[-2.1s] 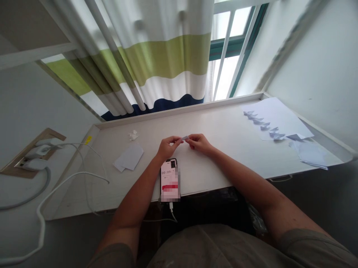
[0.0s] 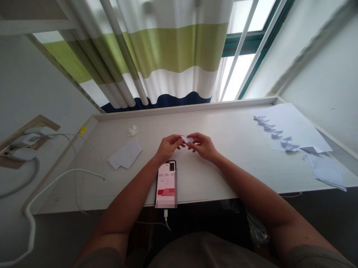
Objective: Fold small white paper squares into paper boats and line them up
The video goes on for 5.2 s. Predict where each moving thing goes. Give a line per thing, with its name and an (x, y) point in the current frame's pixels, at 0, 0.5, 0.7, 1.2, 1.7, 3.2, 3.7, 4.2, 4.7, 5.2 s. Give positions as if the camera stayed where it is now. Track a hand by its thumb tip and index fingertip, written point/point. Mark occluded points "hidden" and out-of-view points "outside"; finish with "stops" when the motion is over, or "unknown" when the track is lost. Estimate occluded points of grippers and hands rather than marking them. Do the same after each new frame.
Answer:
right hand: (185, 144)/(186, 139) (185, 142)/(182, 141) (184, 141)/(182, 139) (183, 141)/(185, 143) (185, 142)/(188, 142) (183, 144)/(184, 147) (184, 143)/(186, 146) (188, 141)/(187, 135) (185, 146)/(184, 146) (188, 139)/(191, 141)

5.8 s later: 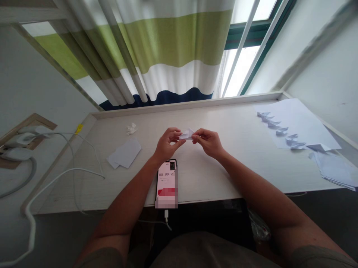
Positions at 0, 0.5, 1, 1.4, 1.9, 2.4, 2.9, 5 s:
small folded white paper: (186, 135) (189, 134) (188, 136) (187, 139) (186, 141) (185, 140) (187, 143) (189, 145)
left hand: (187, 142)/(182, 134) (187, 140)/(187, 137) (188, 139)/(183, 131) (190, 140)/(188, 141) (190, 140)/(187, 142) (188, 138)/(186, 142) (192, 144)/(189, 147) (195, 147)/(192, 150)
right hand: (191, 137)/(193, 138) (191, 139)/(191, 137) (189, 139)/(195, 136) (189, 138)/(191, 134) (189, 138)/(187, 136) (187, 140)/(187, 143) (187, 140)/(191, 145) (190, 136)/(194, 148)

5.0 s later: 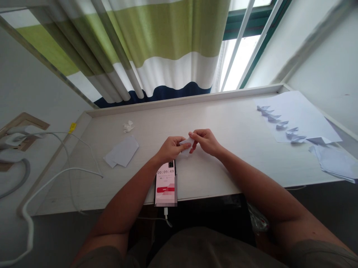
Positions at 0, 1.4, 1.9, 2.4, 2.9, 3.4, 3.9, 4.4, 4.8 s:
small folded white paper: (187, 141) (184, 133) (184, 133) (185, 132) (185, 133) (183, 136) (184, 137) (184, 136) (187, 136)
left hand: (194, 144)/(190, 147) (183, 133)/(182, 134) (186, 133)/(181, 134) (187, 136)/(181, 137) (187, 137)/(182, 135) (188, 139)/(185, 140) (186, 139)/(182, 133) (186, 140)/(184, 137) (188, 140)/(187, 137)
right hand: (188, 132)/(192, 144) (189, 131)/(189, 133) (189, 132)/(188, 133) (188, 133)/(190, 134) (188, 132)/(193, 131) (185, 136)/(186, 133) (185, 136)/(186, 135) (187, 135)/(187, 133) (186, 139)/(186, 132)

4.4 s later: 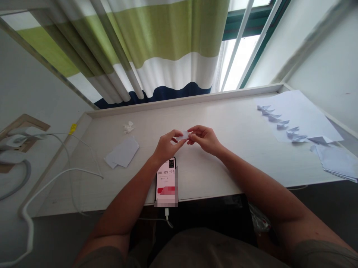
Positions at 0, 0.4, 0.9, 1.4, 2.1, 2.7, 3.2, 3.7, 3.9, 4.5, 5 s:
left hand: (186, 140)/(184, 137) (189, 141)/(188, 137) (189, 140)/(188, 135) (187, 138)/(186, 133) (186, 135)/(184, 132) (189, 137)/(178, 130) (190, 139)/(185, 138) (188, 141)/(185, 141) (189, 142)/(186, 142) (191, 140)/(188, 142) (187, 138)/(185, 140)
right hand: (187, 135)/(187, 133) (187, 139)/(187, 133) (187, 138)/(186, 134) (189, 139)/(183, 136) (187, 135)/(187, 136) (184, 137)/(190, 134) (186, 135)/(185, 134) (186, 137)/(187, 139) (185, 139)/(187, 141) (189, 131)/(191, 138) (187, 134)/(187, 132)

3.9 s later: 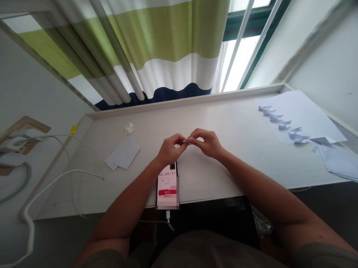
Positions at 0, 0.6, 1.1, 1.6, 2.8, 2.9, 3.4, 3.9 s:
left hand: (190, 143)/(186, 144) (192, 141)/(189, 144) (188, 139)/(186, 141) stops
right hand: (186, 141)/(188, 143) (190, 133)/(192, 140) (188, 135)/(188, 134) (186, 142)/(182, 132) (187, 141)/(185, 135) (187, 140)/(186, 134) (187, 139)/(186, 136) (186, 138)/(189, 138)

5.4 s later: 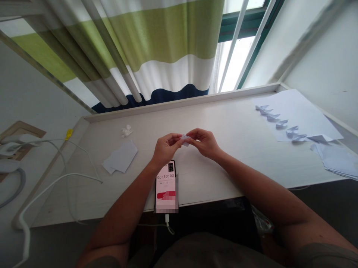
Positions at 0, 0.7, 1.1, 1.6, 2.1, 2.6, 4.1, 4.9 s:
small folded white paper: (185, 140) (185, 143) (186, 143) (184, 141) (184, 143) (185, 144) (189, 147) (181, 138)
left hand: (187, 141)/(184, 138) (188, 142)/(184, 142) (189, 145)/(185, 143) (187, 142)/(184, 142) (188, 144)/(185, 144) (187, 141)/(187, 145) (192, 145)/(191, 149) (181, 138)/(184, 133)
right hand: (184, 140)/(186, 138) (184, 140)/(186, 141) (182, 144)/(188, 141) (184, 143)/(184, 139) (184, 141)/(183, 141) (185, 141)/(182, 141) (186, 140)/(191, 144) (186, 141)/(180, 141)

